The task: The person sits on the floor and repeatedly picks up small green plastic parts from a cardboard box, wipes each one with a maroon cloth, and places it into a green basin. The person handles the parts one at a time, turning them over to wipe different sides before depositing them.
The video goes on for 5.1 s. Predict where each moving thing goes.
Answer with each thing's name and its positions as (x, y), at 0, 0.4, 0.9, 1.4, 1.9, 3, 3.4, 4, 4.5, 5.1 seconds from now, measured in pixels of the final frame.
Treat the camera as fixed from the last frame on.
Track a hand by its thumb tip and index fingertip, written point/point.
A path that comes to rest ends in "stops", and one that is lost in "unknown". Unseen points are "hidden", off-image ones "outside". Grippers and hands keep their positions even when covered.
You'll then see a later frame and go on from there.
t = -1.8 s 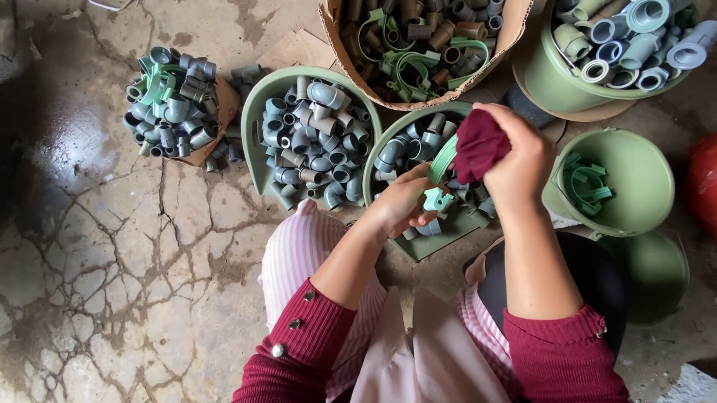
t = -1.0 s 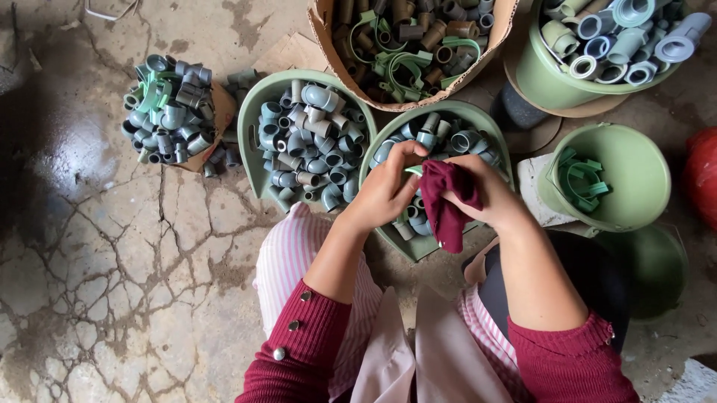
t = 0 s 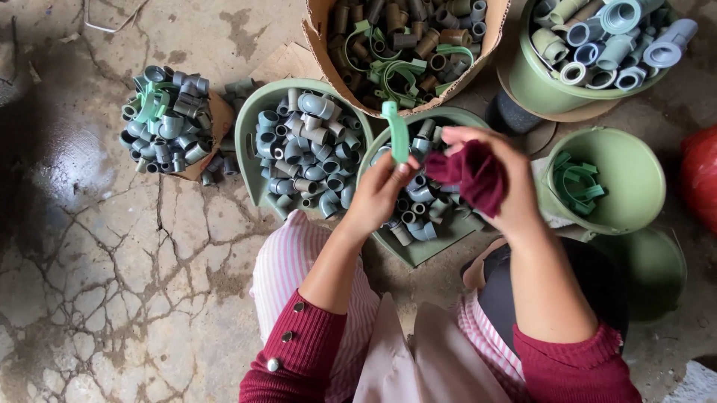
maroon cloth: (473, 175) (474, 157) (491, 196) (537, 107) (502, 89) (502, 81) (505, 88) (501, 89) (469, 111) (442, 199)
green plastic pipe clamp: (397, 132) (448, 202) (447, 213) (587, 174) stops
green plastic pipe clamp: hidden hidden hidden hidden hidden (413, 57) (416, 61) (413, 68) (420, 127) (368, 191)
left hand: (409, 166)/(420, 166) (453, 234)/(438, 237) (462, 230)/(446, 228) (576, 217)/(599, 182) (470, 64)/(506, 75) (405, 73)/(402, 78) (420, 92)/(416, 79) (420, 70)/(411, 78) (418, 112)/(435, 110) (426, 230)/(423, 200)
right hand: (456, 154)/(448, 135) (432, 171)/(449, 119) (513, 176)/(507, 124) (525, 122)/(584, 56) (485, 103)/(512, 30) (490, 76)/(497, 58) (489, 83)/(497, 66) (490, 86)/(496, 69) (463, 113)/(484, 63) (439, 195)/(441, 173)

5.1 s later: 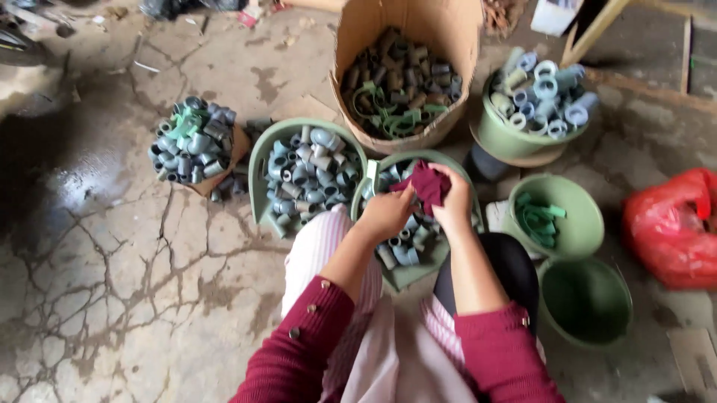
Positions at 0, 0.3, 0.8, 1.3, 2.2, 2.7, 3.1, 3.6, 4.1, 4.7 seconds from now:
maroon cloth: (427, 186) (452, 191) (423, 207) (415, 202) (417, 163) (467, 135) (404, 123) (434, 137) (448, 117) (433, 137)
green plastic pipe clamp: (372, 179) (400, 187) (401, 198) (389, 201) (395, 172) (440, 155) (399, 114) (411, 131) (380, 124) (384, 143)
left hand: (414, 208)/(413, 186) (408, 209)/(398, 208) (398, 203)/(399, 214) (384, 185)/(383, 216) (390, 173)/(404, 200) (434, 151)/(435, 169) (396, 145)/(407, 149) (398, 130)/(407, 150) (355, 115)/(368, 124) (356, 124)/(368, 137)
right hand: (425, 183)/(427, 165) (455, 189)/(456, 172) (416, 203)/(412, 190) (407, 201)/(402, 191) (403, 160)/(414, 157) (465, 121)/(460, 129) (394, 131)/(413, 94) (419, 130)/(423, 129) (442, 96)/(444, 111) (419, 132)/(423, 132)

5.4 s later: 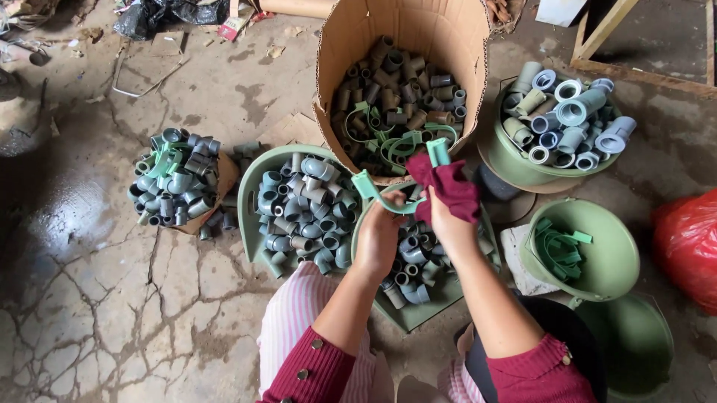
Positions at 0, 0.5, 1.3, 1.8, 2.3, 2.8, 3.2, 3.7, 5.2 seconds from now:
maroon cloth: (447, 188) (451, 189) (451, 183) (459, 192) (461, 182) (438, 211) (432, 216) (465, 194) (526, 188)
green plastic pipe clamp: (400, 201) (428, 215) (429, 209) (453, 240) (427, 226) (425, 207) (405, 221) (427, 228) (463, 259)
left hand: (388, 196)/(399, 198) (424, 235)/(420, 229) (410, 230)/(401, 222) (433, 251)/(392, 256) (413, 242)/(385, 250) (415, 224)/(400, 218) (413, 232)/(400, 219) (433, 240)/(423, 256) (481, 252)/(465, 265)
right hand: (428, 183)/(427, 185) (443, 194)/(451, 180) (440, 195)/(447, 185) (462, 186)/(449, 154) (448, 179)/(455, 177) (420, 202)/(428, 190) (401, 227)/(422, 202) (466, 191)/(465, 175) (538, 204)/(540, 191)

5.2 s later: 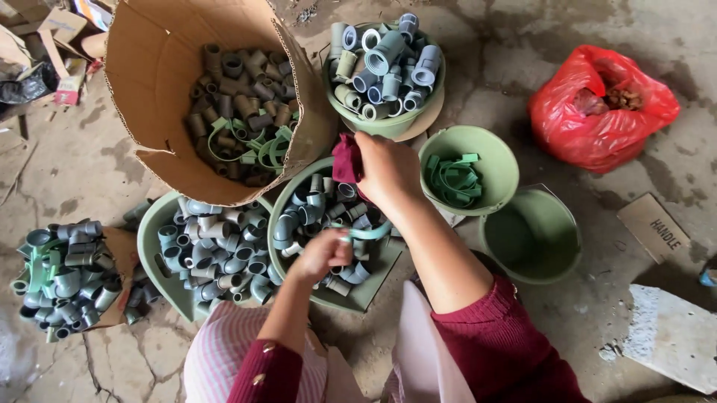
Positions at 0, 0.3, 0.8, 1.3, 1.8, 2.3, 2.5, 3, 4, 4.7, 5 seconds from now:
maroon cloth: (346, 160) (303, 196) (296, 160) (270, 188) (269, 196) (270, 197) (269, 197) (262, 216) (289, 192) (280, 199) (275, 202)
green plastic pipe clamp: (370, 232) (455, 184) (474, 177) stops
green plastic pipe clamp: hidden hidden hidden (232, 146) (271, 138) (256, 126) (208, 141) (211, 274) (252, 271) (231, 245) (225, 250)
left hand: (350, 232)/(340, 251) (451, 212)/(443, 230) (356, 229)/(345, 236) (232, 175)/(244, 167) (266, 155)/(269, 159) (259, 130)/(254, 128) (188, 138)/(196, 132) (224, 262)/(245, 271) (175, 236)/(230, 239) (198, 244)/(222, 275) (200, 244)/(224, 279)
right hand: (363, 171)/(360, 158) (309, 200)/(310, 192) (301, 169)/(298, 150) (298, 207)/(266, 178) (288, 201)/(271, 182) (286, 198)/(267, 181) (283, 207)/(265, 181) (275, 239)/(260, 195) (278, 197)/(281, 180) (261, 192)/(268, 198) (261, 181)/(269, 210)

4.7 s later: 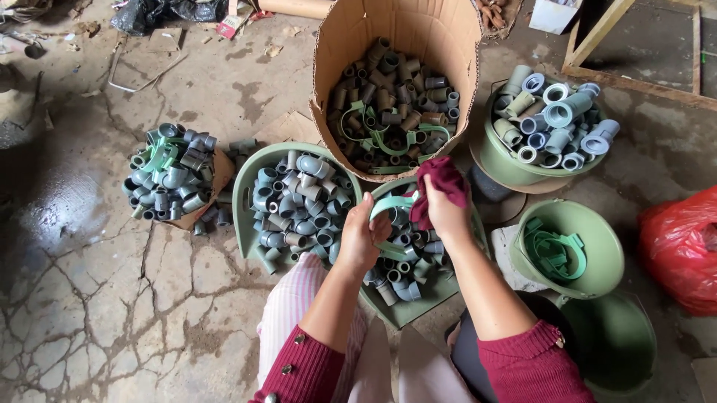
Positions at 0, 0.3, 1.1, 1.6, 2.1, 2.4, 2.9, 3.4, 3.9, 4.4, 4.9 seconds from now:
maroon cloth: (439, 188) (463, 188) (396, 210) (377, 236) (396, 221) (389, 233) (418, 246) (393, 251) (454, 225) (390, 241) (420, 250)
green plastic pipe clamp: (392, 206) (403, 207) (381, 222) (373, 182) (371, 189) (392, 196) (376, 232) (370, 200) (367, 207) (386, 212) (401, 216)
left hand: (369, 193)/(372, 227) (375, 194)/(377, 231) (352, 207)/(396, 213) (350, 193)/(383, 190) (374, 200)/(392, 173) (368, 190)/(382, 189) (373, 185)/(384, 201) (354, 187)/(367, 187) (332, 183)/(349, 176) (379, 216)/(404, 205) (397, 220)/(418, 209)
right hand: (428, 175)/(428, 183) (459, 167)/(455, 192) (390, 199)/(388, 187) (372, 231)/(364, 222) (398, 216)/(399, 190) (396, 216)/(397, 212) (404, 231)/(403, 233) (391, 227)/(390, 232) (436, 215)/(436, 200) (385, 234)/(387, 222) (423, 248)/(408, 233)

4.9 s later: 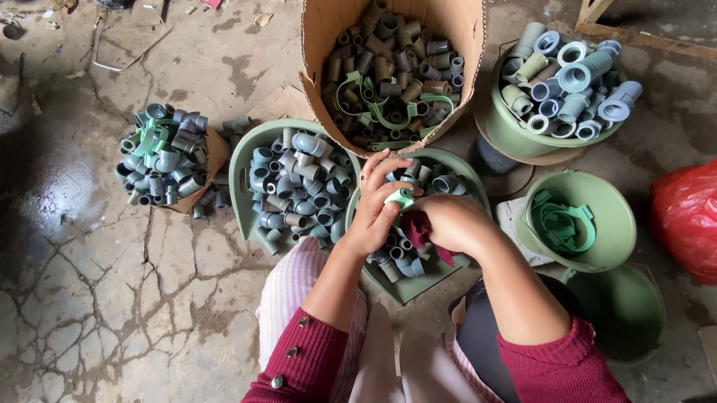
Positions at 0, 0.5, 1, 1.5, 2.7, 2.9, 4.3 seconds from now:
maroon cloth: (421, 233) (411, 238) (437, 190) (428, 204) (542, 173) (455, 154) (396, 175)
green plastic pipe clamp: (400, 198) (399, 206) (420, 165) (405, 210) (560, 224) stops
left hand: (395, 205)/(418, 191) (387, 207)/(417, 200) (391, 179)/(392, 159) (414, 214)/(416, 226) (414, 192)/(422, 192) (414, 182)/(419, 180) (380, 115)/(374, 109)
right hand: (425, 231)/(409, 215) (391, 220)/(391, 218) (421, 171)/(423, 164) (410, 184)/(418, 174) (522, 169)/(527, 167) (454, 152)/(449, 128) (419, 175)/(398, 148)

